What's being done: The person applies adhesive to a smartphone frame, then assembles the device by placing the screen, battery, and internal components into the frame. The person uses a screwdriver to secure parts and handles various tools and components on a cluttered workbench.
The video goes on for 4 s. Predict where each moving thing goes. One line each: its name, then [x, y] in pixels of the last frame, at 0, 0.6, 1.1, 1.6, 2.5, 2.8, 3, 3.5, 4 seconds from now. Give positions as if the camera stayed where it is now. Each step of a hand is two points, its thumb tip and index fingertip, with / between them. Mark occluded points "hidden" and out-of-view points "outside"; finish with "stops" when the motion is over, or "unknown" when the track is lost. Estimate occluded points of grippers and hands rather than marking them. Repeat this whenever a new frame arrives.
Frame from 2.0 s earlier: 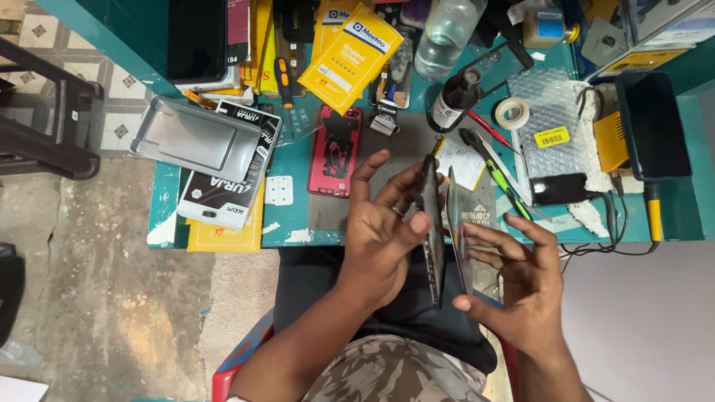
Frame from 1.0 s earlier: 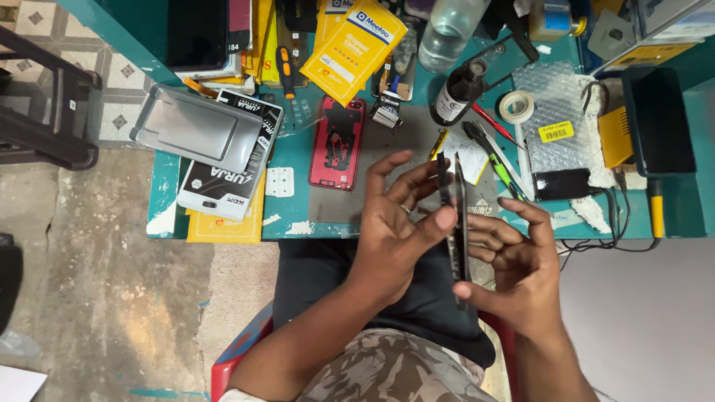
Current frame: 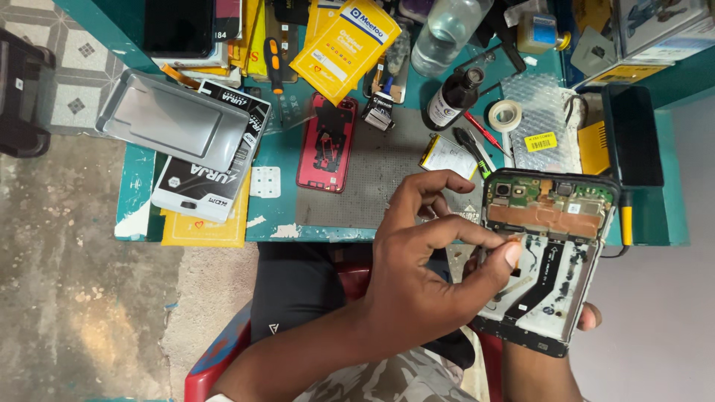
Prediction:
smartphone frame with circuit board: [541, 259] [484, 236] [458, 238] [457, 232] [452, 222] [451, 221] [452, 226] [427, 218] [424, 222]
black Meetoo replacement screen: hidden [498, 240] [470, 242] [467, 233] [461, 223] [459, 222] [461, 225] [427, 216] [425, 221]
left hand: [509, 258]/[491, 247] [510, 312]/[450, 168] [487, 288]/[450, 182] [481, 268]/[448, 178] [477, 272]/[445, 177] [474, 275]/[446, 174] [471, 277]/[452, 177] [393, 214]/[435, 169] [408, 236]/[441, 170]
right hand: [559, 308]/[536, 209] [494, 312]/[526, 218] [467, 312]/[520, 223] [464, 298]/[509, 220] [456, 303]/[484, 241] [453, 305]/[470, 245] [452, 311]/[471, 246] [520, 253]/[481, 232] [444, 287]/[428, 259]

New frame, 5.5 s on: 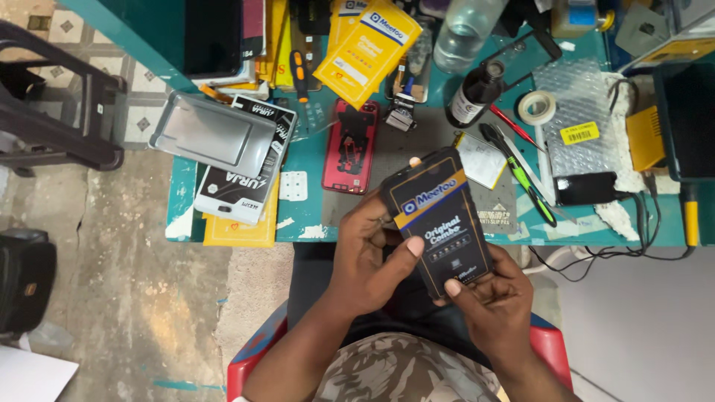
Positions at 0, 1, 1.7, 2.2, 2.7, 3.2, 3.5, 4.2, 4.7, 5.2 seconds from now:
smartphone frame with circuit board: [437, 227] [434, 227] [431, 231] [429, 237] [431, 237] [435, 235] [453, 257] [421, 243] [456, 233] [516, 223]
black Meetoo replacement screen: [439, 226] [438, 225] [435, 229] [433, 235] [434, 236] [439, 240] [457, 261] [421, 241] [456, 231] [517, 222]
left hand: [419, 240]/[421, 192] [419, 217]/[409, 162] [415, 200]/[398, 191] [418, 198]/[388, 186] [423, 200]/[393, 188] [431, 249]/[431, 225] [440, 266]/[444, 245] [379, 212]/[385, 200] [365, 113]/[351, 83] [324, 67]/[321, 63]
right hand: [451, 282]/[463, 244] [458, 283]/[451, 241] [461, 278]/[444, 245] [460, 276]/[439, 255] [459, 276]/[434, 257] [495, 264]/[503, 223] [488, 255]/[495, 239] [445, 280]/[450, 237] [471, 275]/[481, 224] [523, 272]/[542, 221]

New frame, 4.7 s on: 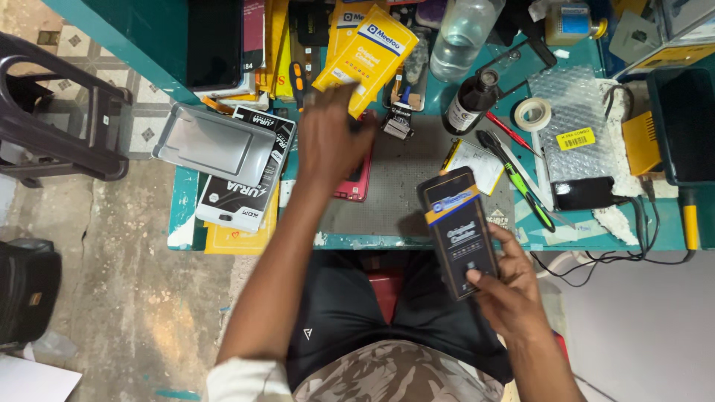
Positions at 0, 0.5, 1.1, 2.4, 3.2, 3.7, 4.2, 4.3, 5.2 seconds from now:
smartphone frame with circuit board: [458, 234] [516, 226] [498, 204] [413, 202] stops
black Meetoo replacement screen: [458, 232] [519, 224] [498, 205] hidden hidden hidden hidden hidden hidden
yellow Meetoo envelope: [366, 60] [373, 45] [445, 204] [422, 201] stops
left hand: [370, 112]/[356, 83] [330, 66]/[327, 62] [400, 239]/[403, 218] [367, 221]/[355, 202] [378, 230]/[361, 204] stops
right hand: [472, 276]/[484, 226] [525, 275]/[544, 224] [508, 229]/[514, 212] [442, 217]/[454, 180] [406, 226]/[387, 211] [406, 227]/[386, 211] [402, 233]/[383, 208] [401, 233]/[383, 207] [395, 217]/[384, 200]

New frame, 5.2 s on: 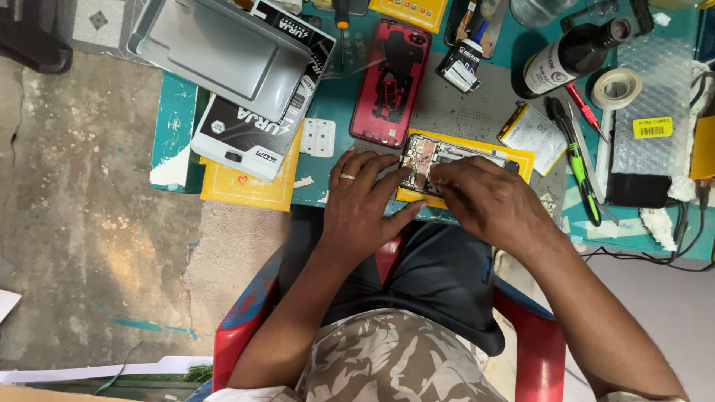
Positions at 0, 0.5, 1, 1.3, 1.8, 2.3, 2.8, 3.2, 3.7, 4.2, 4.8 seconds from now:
silver phone battery with yellow edge: [535, 136] [535, 136] [535, 136] [535, 136] [535, 136] [541, 126] [560, 129] stops
green and black toothbrush: [575, 160] [575, 160] [575, 160] [575, 160] [575, 160] [579, 98] [600, 157] stops
small red screwdriver: [583, 108] [583, 108] [583, 108] [583, 108] [583, 108] [592, 102] [606, 105] stops
left hand: [421, 203]/[406, 168] [415, 205]/[406, 168] [414, 207]/[407, 169] [421, 204]/[406, 164] [395, 154]/[401, 137] [438, 209]/[456, 122] [394, 197]/[392, 198] [482, 317]/[482, 232] [520, 368]/[532, 270] [429, 204]/[425, 180] [425, 201]/[420, 180]
right hand: [445, 193]/[439, 171] [437, 207]/[417, 179] [426, 216]/[427, 200] [547, 192]/[554, 191] [510, 217]/[555, 181] [563, 162]/[566, 136] [503, 203]/[506, 198] [610, 250]/[519, 159] [586, 198]/[578, 144] [449, 182]/[449, 171] [449, 195]/[444, 183]

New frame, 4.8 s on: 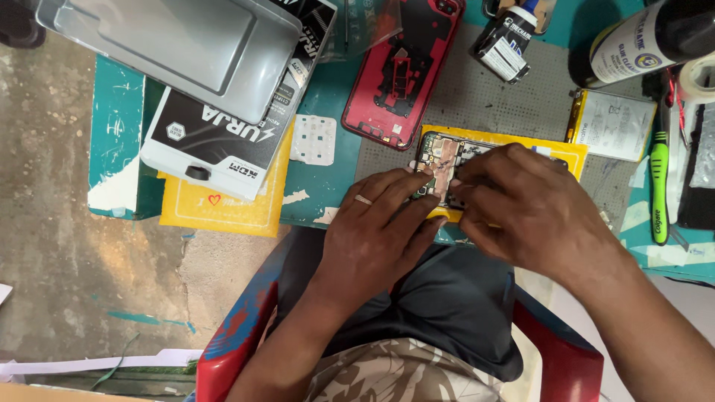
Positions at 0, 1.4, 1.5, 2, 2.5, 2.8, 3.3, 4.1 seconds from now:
left hand: [439, 222]/[433, 197] [468, 252]/[475, 206] [480, 268]/[500, 208] [467, 267]/[465, 196] [451, 247]/[456, 195] [450, 249]/[459, 198] [439, 254]/[452, 200] [454, 280]/[465, 199]
right hand: [469, 212]/[463, 199] [564, 249]/[554, 218] [543, 254]/[537, 224] [486, 250]/[501, 201] [460, 250]/[476, 197] [462, 248]/[473, 197] [463, 247]/[468, 207] [500, 246]/[509, 204]

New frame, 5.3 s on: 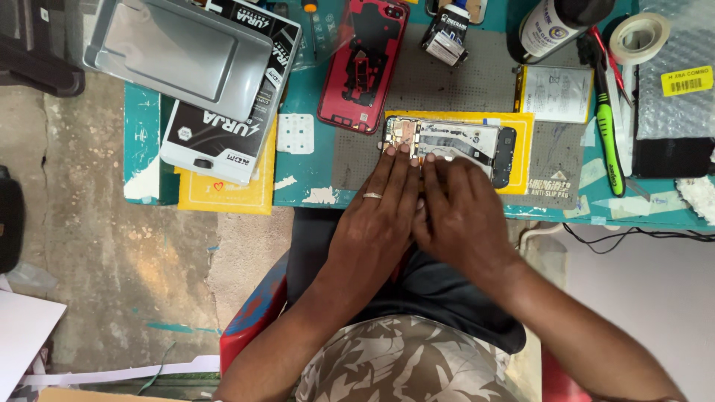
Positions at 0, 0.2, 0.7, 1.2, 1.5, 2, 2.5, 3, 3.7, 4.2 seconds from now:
left hand: [411, 209]/[412, 161] [405, 209]/[414, 159] [411, 227]/[410, 160] [408, 219]/[414, 156] [408, 211]/[414, 159] [403, 228]/[396, 164] [401, 243]/[395, 175] [400, 245]/[393, 170] [400, 246]/[394, 169] [386, 242]/[357, 152]
right hand: [422, 206]/[426, 159] [421, 205]/[426, 158] [420, 209]/[420, 165] [419, 208]/[420, 168] [416, 209]/[422, 179] [428, 204]/[423, 156] [418, 186]/[412, 161] [424, 182]/[410, 159] [429, 175]/[417, 161] [411, 182]/[408, 163]

